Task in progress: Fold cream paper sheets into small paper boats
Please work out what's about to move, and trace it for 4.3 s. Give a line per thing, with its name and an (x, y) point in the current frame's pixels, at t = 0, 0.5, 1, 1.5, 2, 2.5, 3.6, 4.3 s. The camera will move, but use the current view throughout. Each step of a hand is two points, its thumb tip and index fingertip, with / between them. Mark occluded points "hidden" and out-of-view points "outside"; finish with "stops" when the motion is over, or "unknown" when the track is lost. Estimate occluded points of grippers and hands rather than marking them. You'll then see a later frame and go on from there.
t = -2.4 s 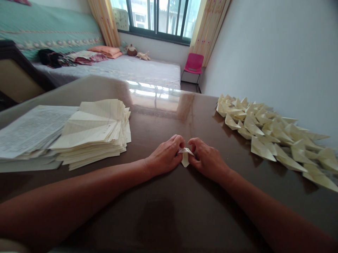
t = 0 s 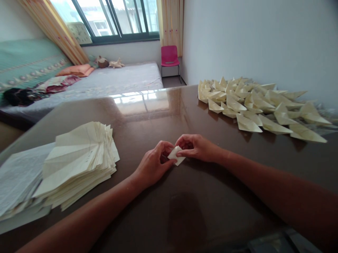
cream folded paper boat: (177, 155) (175, 151) (175, 150) (175, 152) (175, 151) (175, 134) (173, 144) (176, 149)
left hand: (175, 161)/(173, 150) (176, 158)/(171, 160) (173, 152)/(174, 148) (172, 151)/(173, 151) (171, 148)/(170, 148) (162, 142)/(158, 142) (169, 147)/(166, 144) (174, 155)/(173, 158)
right hand: (177, 156)/(178, 150) (176, 157)/(180, 155) (177, 153)/(181, 153) (177, 150)/(176, 150) (177, 146)/(179, 147) (185, 129)/(189, 129) (178, 146)/(179, 138) (177, 154)/(180, 153)

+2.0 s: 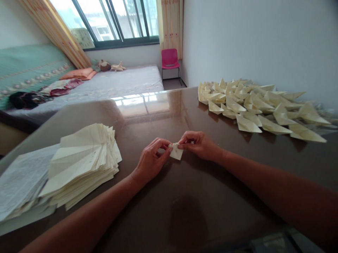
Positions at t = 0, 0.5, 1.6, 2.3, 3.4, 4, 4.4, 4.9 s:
cream folded paper boat: (176, 151) (176, 135) (174, 145) (177, 149) (176, 142) (172, 142) (187, 131) (258, 78)
left hand: (172, 149)/(171, 148) (164, 143)/(160, 142) (170, 147)/(167, 144) (175, 155)/(174, 158) (166, 148)/(169, 150) (170, 155)/(179, 153) (171, 163)/(178, 164) (170, 157)/(180, 157)
right hand: (178, 147)/(180, 147) (186, 130)/(190, 130) (179, 146)/(180, 138) (178, 154)/(181, 153) (183, 146)/(178, 140) (177, 145)/(176, 145) (192, 133)/(190, 132) (260, 82)/(263, 78)

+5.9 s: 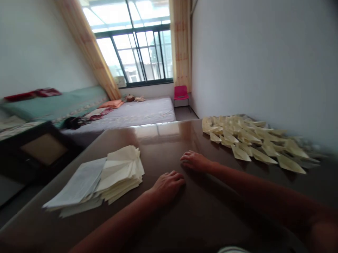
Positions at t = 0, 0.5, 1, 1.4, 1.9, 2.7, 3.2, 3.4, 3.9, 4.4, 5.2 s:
cream paper sheet with printed logo: (117, 167) (117, 167) (117, 167) (120, 165) (174, 160) (178, 160) (177, 162) (178, 162) (177, 160) stops
left hand: (180, 186)/(185, 184) (123, 182)/(125, 168) (121, 180)/(124, 173) (119, 170)/(118, 173) (180, 176)/(183, 174) (171, 166)/(166, 151) (171, 167)/(174, 163) (171, 167)/(173, 163) (186, 183)/(185, 168) stops
right hand: (185, 165)/(181, 162) (183, 165)/(180, 164) (184, 165)/(180, 165) (184, 165)/(180, 165) (185, 174)/(176, 171) (186, 161)/(186, 150) (186, 162)/(184, 160) (186, 161)/(184, 159) (186, 161)/(184, 159) (187, 161)/(184, 158) (195, 176)/(190, 173)

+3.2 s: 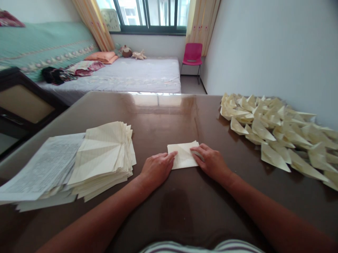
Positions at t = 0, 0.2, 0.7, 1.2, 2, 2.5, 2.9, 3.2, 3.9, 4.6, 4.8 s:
cream paper sheet with printed logo: (183, 155) (183, 155) (183, 153) (184, 154) (187, 152) (186, 154) (186, 152) (188, 150) (190, 165) (187, 154) (186, 155)
left hand: (172, 160)/(176, 153) (173, 159)/(175, 152) (190, 183)/(191, 164) (189, 184)/(192, 166) (187, 182)/(190, 165) (174, 170)/(175, 163) (174, 166)/(178, 162) (172, 160)/(179, 154) (178, 169)/(183, 165) (176, 160)/(181, 154) (176, 162)/(181, 157)
right hand: (194, 154)/(190, 150) (194, 154)/(191, 149) (194, 154)/(190, 149) (195, 154)/(191, 148) (204, 176)/(198, 170) (206, 174)/(202, 174) (196, 164)/(196, 158) (200, 157)/(196, 156) (198, 168)/(190, 168) (194, 154)/(192, 144) (193, 155)/(189, 153)

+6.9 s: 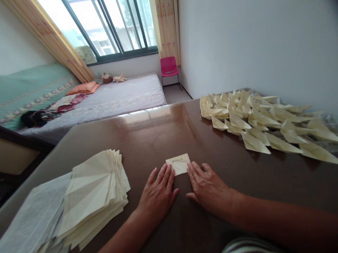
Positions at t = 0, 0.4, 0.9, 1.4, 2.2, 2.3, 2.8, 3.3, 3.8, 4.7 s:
left hand: (178, 187)/(176, 171) (169, 185)/(171, 175) (170, 181)/(172, 175) (170, 176)/(173, 165) (172, 177)/(177, 170) (172, 176)/(175, 168) (171, 175)/(177, 169) (173, 176)/(179, 171) (170, 180)/(177, 178) (175, 178)/(179, 173)
right hand: (186, 194)/(186, 169) (188, 191)/(190, 169) (178, 198)/(174, 176) (189, 175)/(190, 177) (189, 173)/(189, 174) (189, 173)/(189, 174) (189, 173)/(189, 174) (190, 173)/(189, 173) (185, 165)/(184, 144) (184, 190)/(178, 173)

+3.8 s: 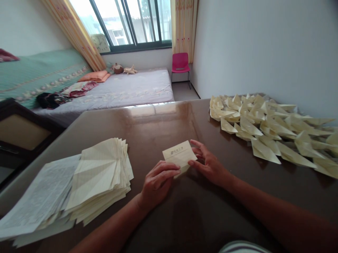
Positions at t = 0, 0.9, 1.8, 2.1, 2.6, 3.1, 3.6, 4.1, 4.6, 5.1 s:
left hand: (174, 175)/(181, 174) (178, 173)/(182, 169) (171, 175)/(176, 172) (171, 175)/(176, 171) (173, 176)/(178, 172) (177, 179)/(181, 171) (179, 182)/(188, 170) (177, 179)/(183, 170) (176, 177)/(181, 170) (174, 175)/(178, 168)
right hand: (189, 162)/(191, 141) (186, 187)/(181, 169) (187, 166)/(193, 170) (187, 166)/(193, 169) (187, 165)/(194, 169) (188, 166)/(188, 162) (188, 167)/(185, 164) (190, 174)/(182, 171) (196, 183)/(189, 178) (193, 176)/(191, 175)

